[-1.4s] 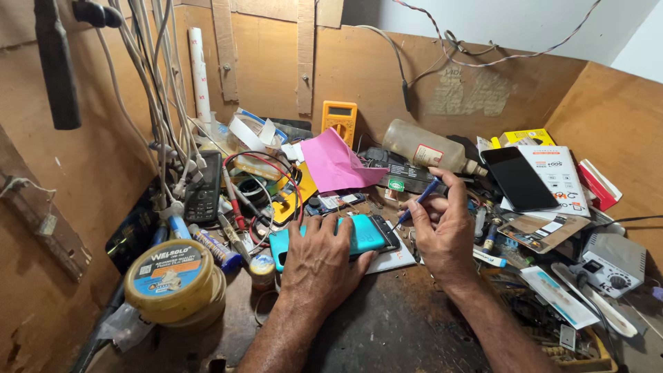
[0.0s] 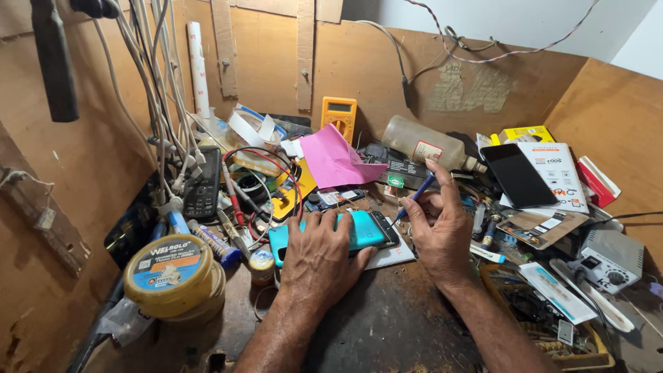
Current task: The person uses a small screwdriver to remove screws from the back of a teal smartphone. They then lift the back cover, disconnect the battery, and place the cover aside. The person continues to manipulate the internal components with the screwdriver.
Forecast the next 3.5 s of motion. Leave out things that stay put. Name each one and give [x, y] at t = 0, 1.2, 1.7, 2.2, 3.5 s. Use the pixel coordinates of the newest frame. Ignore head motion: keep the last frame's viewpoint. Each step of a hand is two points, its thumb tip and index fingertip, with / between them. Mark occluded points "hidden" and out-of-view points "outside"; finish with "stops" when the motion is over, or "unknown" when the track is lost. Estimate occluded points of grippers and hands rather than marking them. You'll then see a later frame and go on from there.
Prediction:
right hand: [405, 202]/[427, 162] [397, 204]/[419, 161] [392, 193]/[407, 160] [400, 186]/[408, 153] [395, 189]/[406, 155]

